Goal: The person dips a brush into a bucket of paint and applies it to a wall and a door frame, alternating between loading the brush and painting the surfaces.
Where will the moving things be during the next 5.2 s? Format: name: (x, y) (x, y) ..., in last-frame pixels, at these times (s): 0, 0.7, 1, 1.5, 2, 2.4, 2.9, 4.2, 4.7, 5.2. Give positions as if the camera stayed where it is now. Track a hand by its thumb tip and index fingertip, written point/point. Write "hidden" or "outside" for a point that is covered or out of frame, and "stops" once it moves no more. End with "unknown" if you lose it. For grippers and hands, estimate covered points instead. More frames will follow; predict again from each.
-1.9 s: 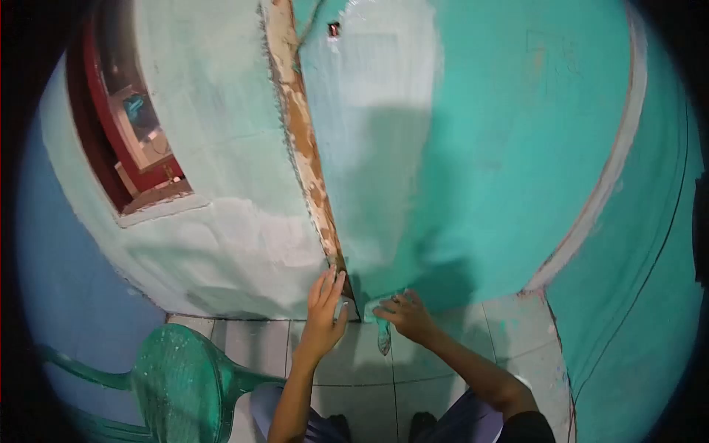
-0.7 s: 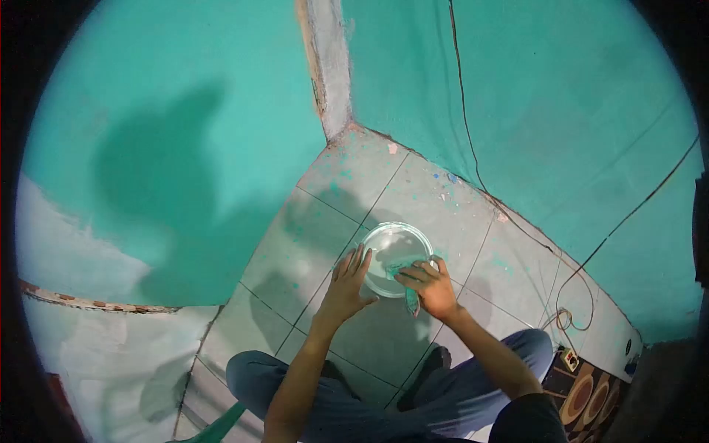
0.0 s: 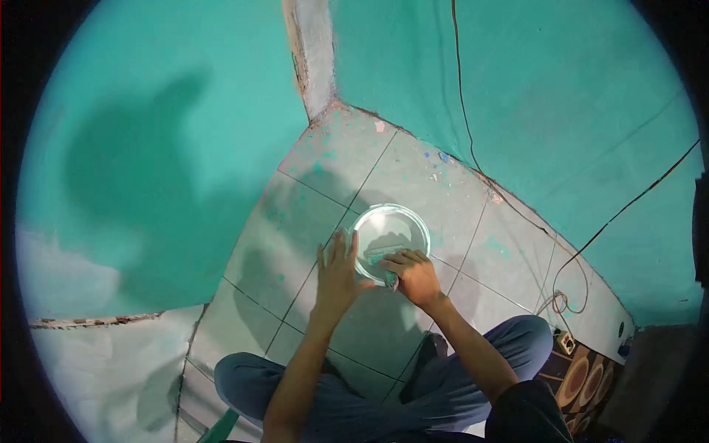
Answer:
green paint-stained paintbrush: (389, 269) (393, 272) (393, 281) (392, 286) (396, 291) (395, 291) (397, 287) (403, 277) stops
right hand: (393, 279)/(381, 259) (399, 281)/(385, 264) (398, 295)/(388, 281) (397, 298)/(384, 281) (400, 293)/(387, 273) (399, 291)/(384, 272) (399, 289)/(385, 270) (405, 278)/(392, 257) stops

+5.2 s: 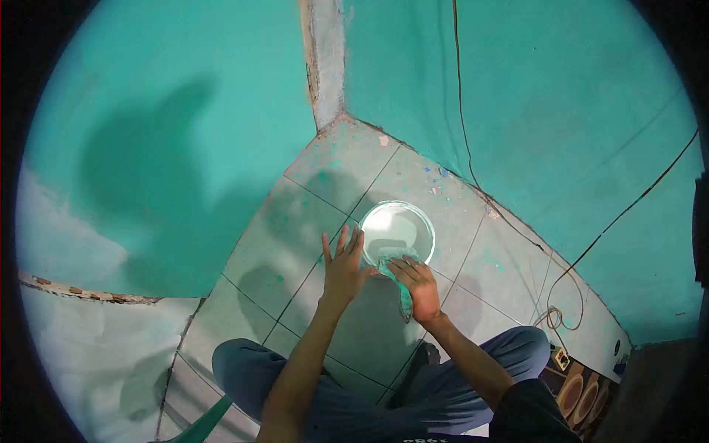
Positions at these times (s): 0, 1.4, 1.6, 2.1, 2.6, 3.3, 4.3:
green paint-stained paintbrush: (401, 282) (104, 314) (75, 300) (82, 298) (103, 301) (46, 287) (43, 281)
left hand: (382, 267)/(358, 229) (82, 297)/(55, 286) (89, 301)/(63, 286) (91, 308)/(71, 290) unknown
right hand: (398, 283)/(391, 262) (107, 299)/(86, 312) (78, 289)/(62, 301) (84, 294)/(73, 299) (105, 290)/(87, 300) unknown

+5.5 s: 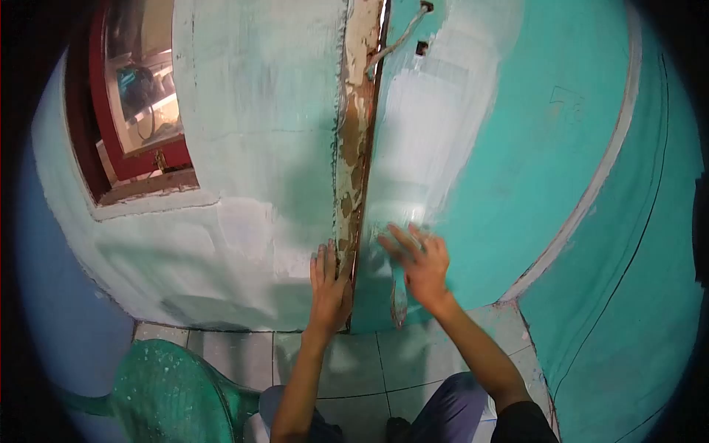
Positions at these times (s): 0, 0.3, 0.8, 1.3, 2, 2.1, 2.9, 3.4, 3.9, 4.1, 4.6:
green paint-stained paintbrush: (398, 264) (389, 314) (384, 305) (396, 284) (379, 316) (377, 317) (401, 295) (385, 315) (384, 320) (392, 299) (381, 310)
left hand: (343, 279)/(350, 250) (346, 285)/(355, 257) (345, 290)/(355, 264) (340, 284)/(355, 261) (339, 287)/(356, 266) (339, 288)/(355, 267) (346, 285)/(355, 261) (341, 290)/(357, 269) stops
right hand: (404, 256)/(384, 239) (390, 307)/(372, 298) (392, 295)/(373, 283) (397, 282)/(382, 264) (384, 309)/(366, 299) (382, 312)/(364, 302) (400, 296)/(388, 278) (392, 311)/(371, 298) (389, 317)/(369, 307) (392, 295)/(376, 280) (382, 312)/(368, 294)

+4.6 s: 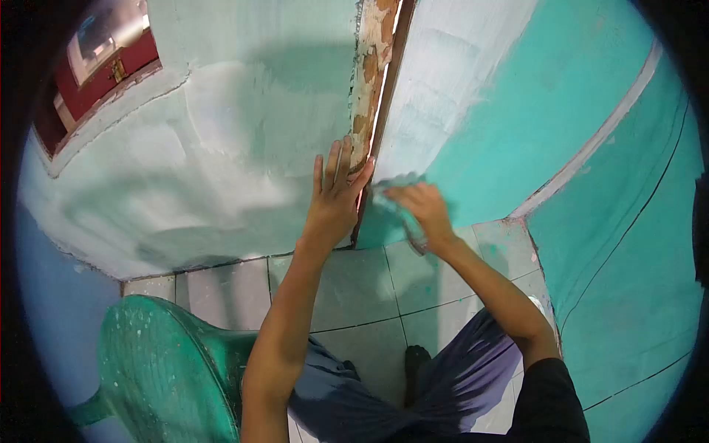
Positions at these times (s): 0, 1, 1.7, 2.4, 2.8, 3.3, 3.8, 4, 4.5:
green paint-stained paintbrush: (404, 213) (397, 234) (409, 222) (468, 117) (459, 172) (427, 224) (432, 200) (435, 198) (439, 180)
left hand: (346, 189)/(374, 157) (350, 187)/(374, 158) (355, 184)/(372, 154) (375, 146)/(385, 102) (372, 172)/(381, 129) (371, 172)/(381, 129) (366, 172)/(380, 130) (367, 171)/(381, 129) (358, 141)/(371, 91)
right hand: (405, 215)/(387, 191) (404, 226)/(380, 212) (416, 213)/(390, 201) (469, 109)/(444, 72) (460, 167)/(436, 145) (433, 214)/(411, 201) (438, 189)/(416, 174) (441, 190)/(416, 173) (437, 176)/(422, 153)

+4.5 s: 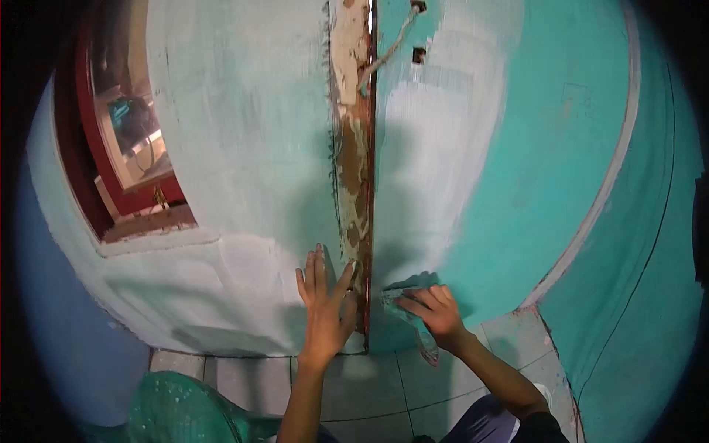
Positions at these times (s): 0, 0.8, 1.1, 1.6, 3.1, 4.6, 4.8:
green paint-stained paintbrush: (414, 317) (432, 165) (450, 103) (449, 93) (441, 124) (442, 58) (432, 108)
short rope door pull: (393, 48) (393, 48) (403, 49) (398, 51) (397, 47) (399, 24) (396, 25)
left hand: (346, 295)/(353, 258) (353, 67)/(364, 22) (349, 79)/(370, 28) (347, 74)/(362, 28) (349, 77)/(371, 36) (352, 43)/(363, 4) (351, 42)/(362, 5)
right hand: (414, 312)/(400, 297) (459, 150)/(417, 115) (469, 113)/(416, 66) (470, 108)/(420, 51) (473, 120)/(425, 70) (468, 63)/(416, 14) (461, 99)/(412, 51)

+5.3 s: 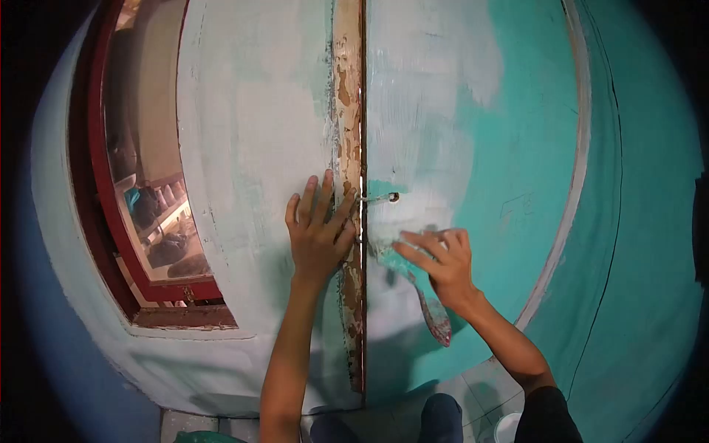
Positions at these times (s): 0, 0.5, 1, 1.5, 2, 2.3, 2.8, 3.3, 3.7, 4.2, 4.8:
green paint-stained paintbrush: (412, 270) (433, 229) (413, 217) (409, 232) (408, 259) (416, 190) (415, 255) (408, 279) (396, 366) (393, 386) (400, 374)
short rope door pull: (377, 199) (376, 220) (377, 234) (373, 239) (379, 234) (382, 231) (372, 250) (390, 229) (390, 229) hidden hidden
left hand: (345, 219)/(351, 191) (357, 235)/(363, 224) (346, 233)/(343, 213) (346, 231)/(345, 210) (346, 231)/(346, 210) (350, 231)/(348, 211) (347, 238)/(348, 214) (353, 295)/(352, 269) (354, 338)/(353, 317) (356, 367)/(362, 350) (360, 371)/(362, 356)
right hand: (425, 257)/(396, 239) (443, 223)/(416, 201) (428, 212)/(400, 192) (431, 224)/(404, 202) (424, 239)/(394, 223) (433, 189)/(405, 163) (427, 246)/(400, 231) (421, 279)/(398, 265) (407, 356)/(387, 350) (402, 380)/(386, 376) (404, 366)/(390, 362)

